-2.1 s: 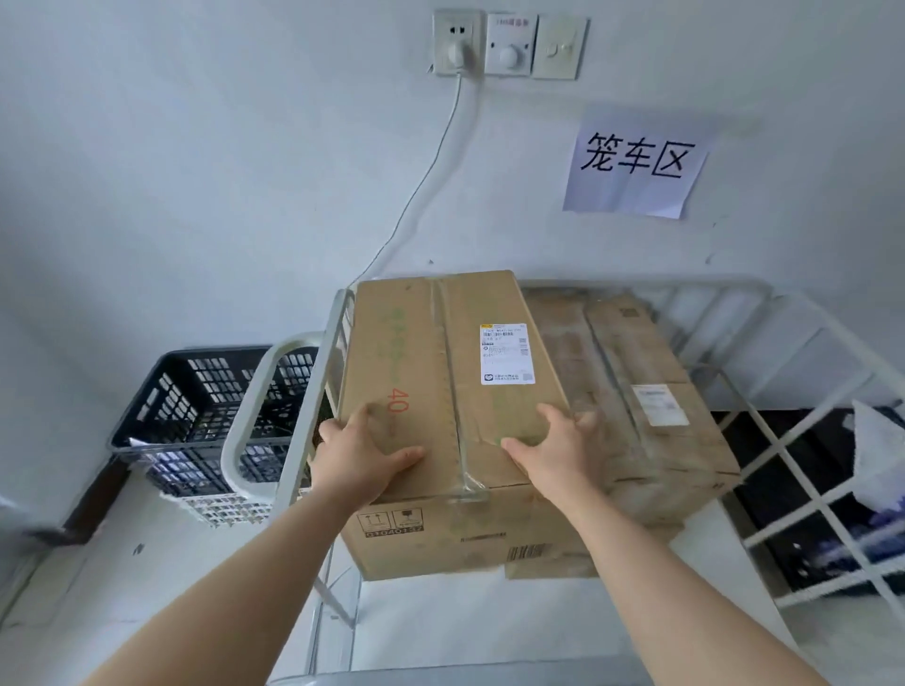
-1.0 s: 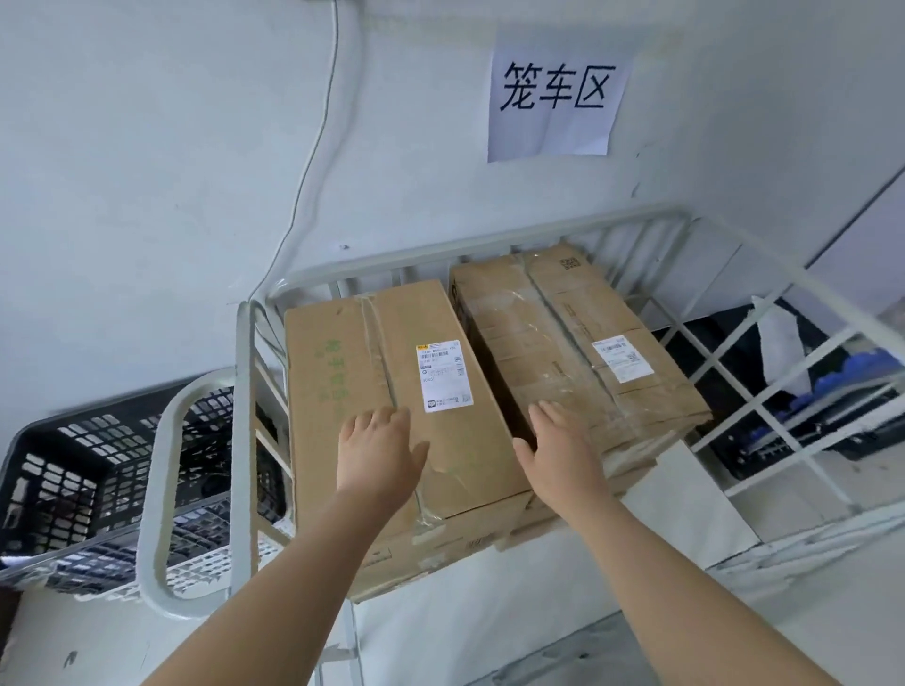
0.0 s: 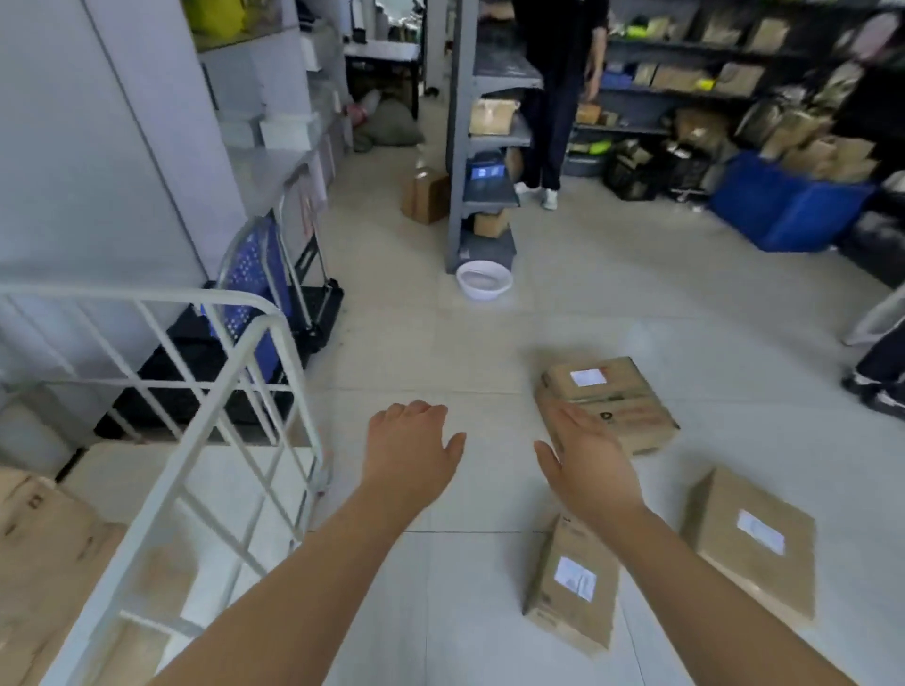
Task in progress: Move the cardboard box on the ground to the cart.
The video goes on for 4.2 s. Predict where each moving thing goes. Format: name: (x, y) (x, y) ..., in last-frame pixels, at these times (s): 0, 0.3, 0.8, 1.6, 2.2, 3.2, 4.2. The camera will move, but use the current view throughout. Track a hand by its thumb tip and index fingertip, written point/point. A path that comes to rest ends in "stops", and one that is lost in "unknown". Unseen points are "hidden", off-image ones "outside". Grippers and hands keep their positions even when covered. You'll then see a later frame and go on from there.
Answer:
cardboard box with TOP logo and red print: (615, 403) (615, 403) (615, 403) (615, 403) (609, 409) (603, 371) (491, 188)
left hand: (463, 427)/(444, 409) (580, 402)/(561, 395) (598, 312)/(586, 310) (598, 337)/(595, 331) (571, 387)/(580, 374) (579, 348)/(577, 333) (473, 200)/(437, 183)
right hand: (540, 441)/(549, 413) (666, 428)/(674, 408) (661, 344)/(677, 339) (635, 362)/(645, 364) (593, 416)/(608, 418) (612, 374)/(631, 377) (533, 190)/(537, 175)

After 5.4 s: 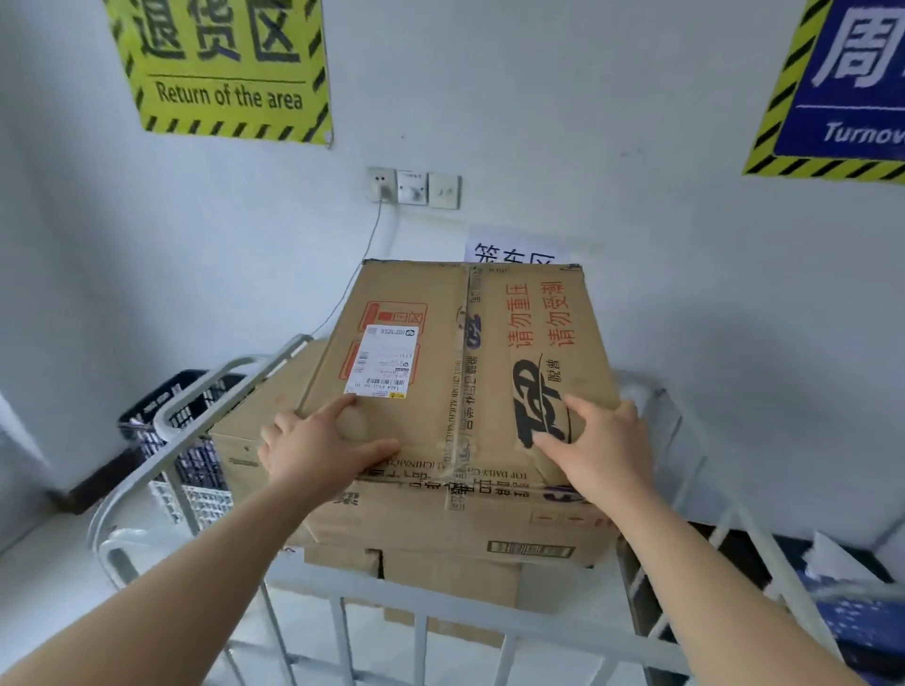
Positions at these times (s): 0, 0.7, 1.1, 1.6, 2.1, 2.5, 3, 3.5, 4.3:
cardboard box with TOP logo and red print: (464, 403) (288, 341) (284, 329) (284, 325) (277, 331) stops
left hand: (401, 438)/(351, 389) (256, 357)/(228, 333) (256, 346)/(240, 325) (261, 341)/(247, 322) (321, 338)/(325, 331) (387, 403)/(409, 391) outside unknown
right hand: (533, 429)/(560, 390) (346, 353)/(376, 335) (331, 350)/(361, 338) (338, 345)/(365, 334) (367, 352)/(389, 344) (412, 422)/(449, 418) outside unknown

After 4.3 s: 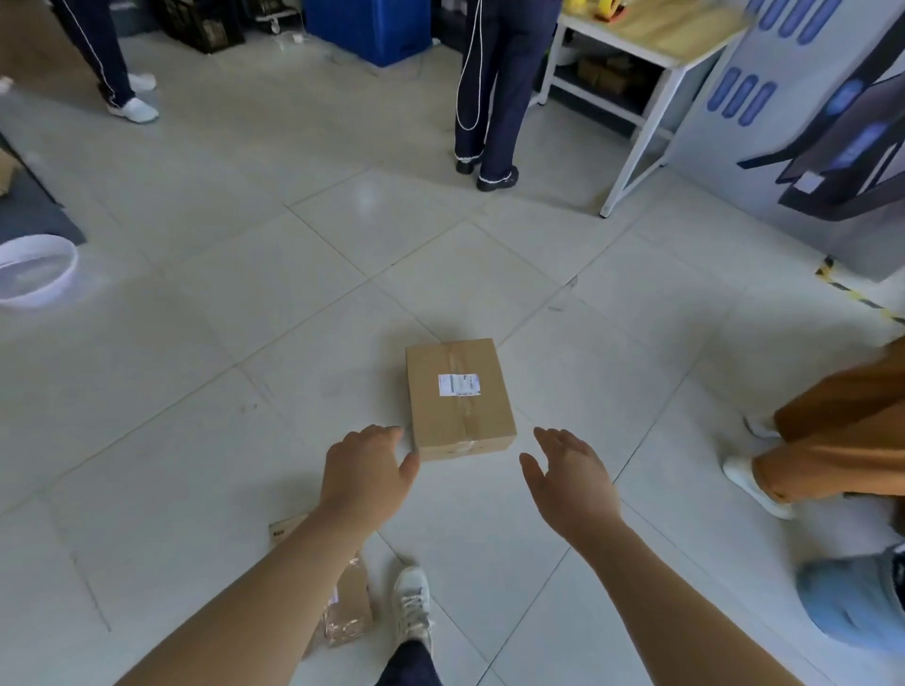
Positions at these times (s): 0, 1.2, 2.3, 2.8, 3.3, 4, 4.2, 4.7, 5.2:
CHANDO cardboard box: (460, 396) (457, 392) (253, 340) hidden hidden hidden hidden hidden hidden
left hand: (418, 442)/(400, 428) (449, 431)/(422, 407) (276, 418)/(177, 421) unknown
right hand: (529, 447)/(536, 422) (482, 423)/(494, 401) (334, 355)/(340, 298) unknown

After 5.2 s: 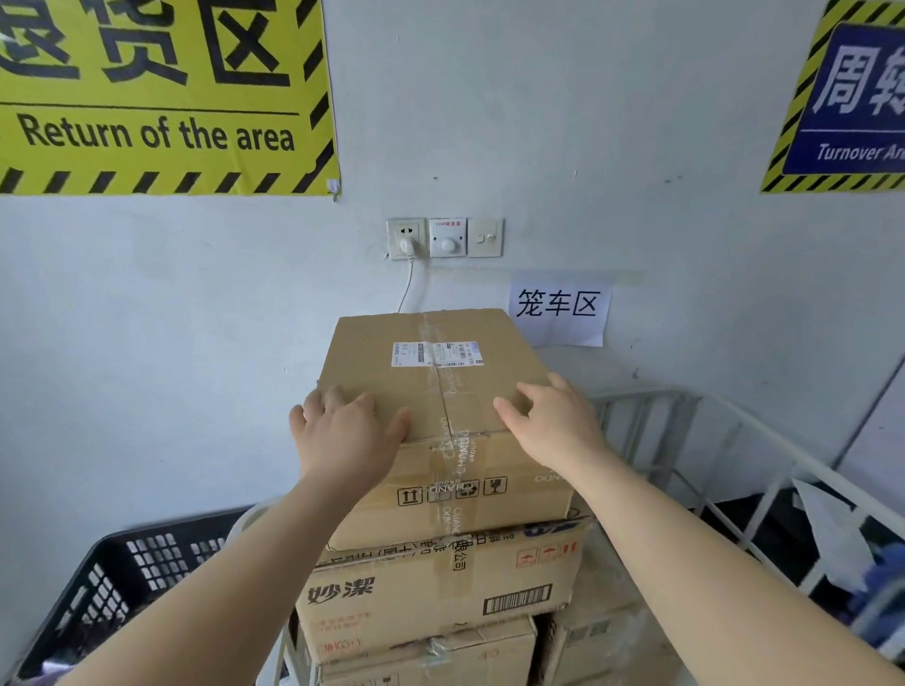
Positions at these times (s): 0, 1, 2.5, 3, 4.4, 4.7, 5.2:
CHANDO cardboard box: (441, 417) (481, 436) stops
small narrow cardboard box: outside outside outside hidden outside outside (770, 471)
left hand: (404, 406)/(375, 417) outside unknown
right hand: (498, 396)/(518, 382) outside unknown

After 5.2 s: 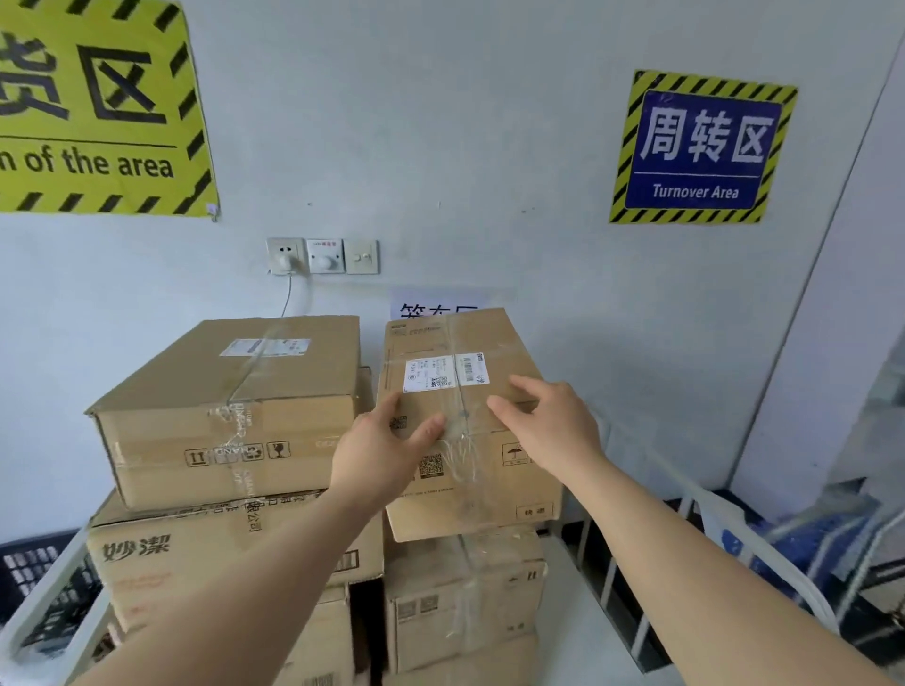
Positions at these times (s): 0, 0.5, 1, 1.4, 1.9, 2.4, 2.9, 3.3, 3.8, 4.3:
small narrow cardboard box: (460, 417) (489, 454) (467, 465) (471, 460) (488, 464) (474, 465) (507, 375) (461, 278) (307, 293) (287, 309)
left hand: (443, 414)/(400, 384) (484, 467)/(446, 446) (469, 500)/(434, 473) (467, 494)/(431, 482) (480, 494)/(446, 484) (471, 498)/(423, 479) (498, 394)/(456, 384) (455, 268)/(420, 280) (262, 252)/(224, 278) (238, 258)/(199, 244)
right hand: (492, 393)/(508, 370) (511, 452)/(516, 434) (493, 484)/(497, 463) (514, 480)/(515, 462) (544, 472)/(535, 455) (503, 482)/(500, 462) (537, 373)/(527, 358) (496, 258)/(482, 248) (351, 250)/(361, 282) (328, 257)/(329, 285)

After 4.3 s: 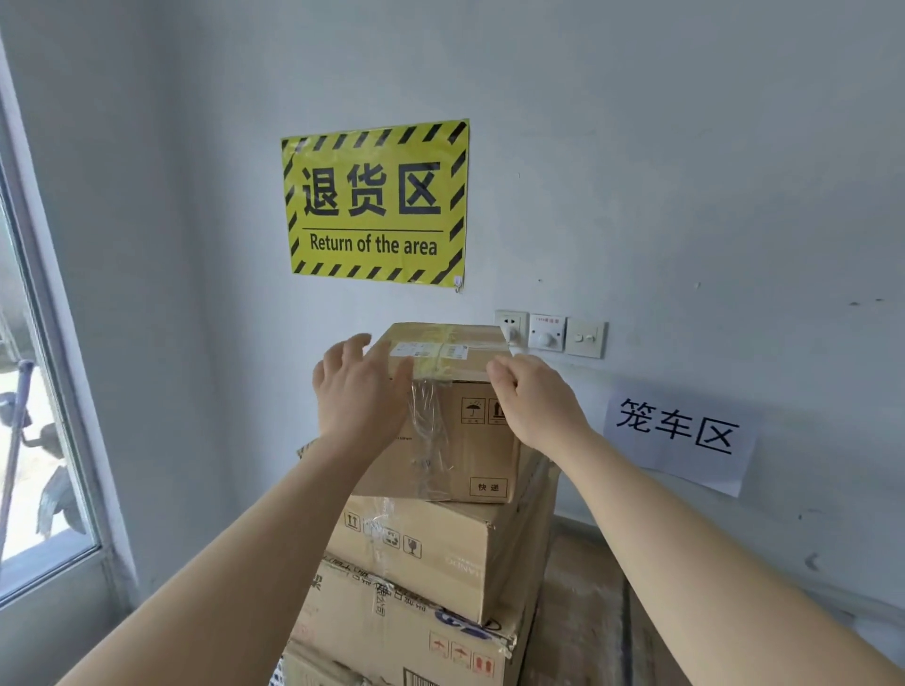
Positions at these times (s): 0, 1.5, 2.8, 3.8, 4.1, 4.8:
worn taped cardboard box with QR code: (587, 615) outside outside outside outside outside
left hand: (404, 355)/(384, 335) outside/(557, 678) outside outside outside outside
right hand: (496, 362)/(495, 389) outside outside outside outside outside

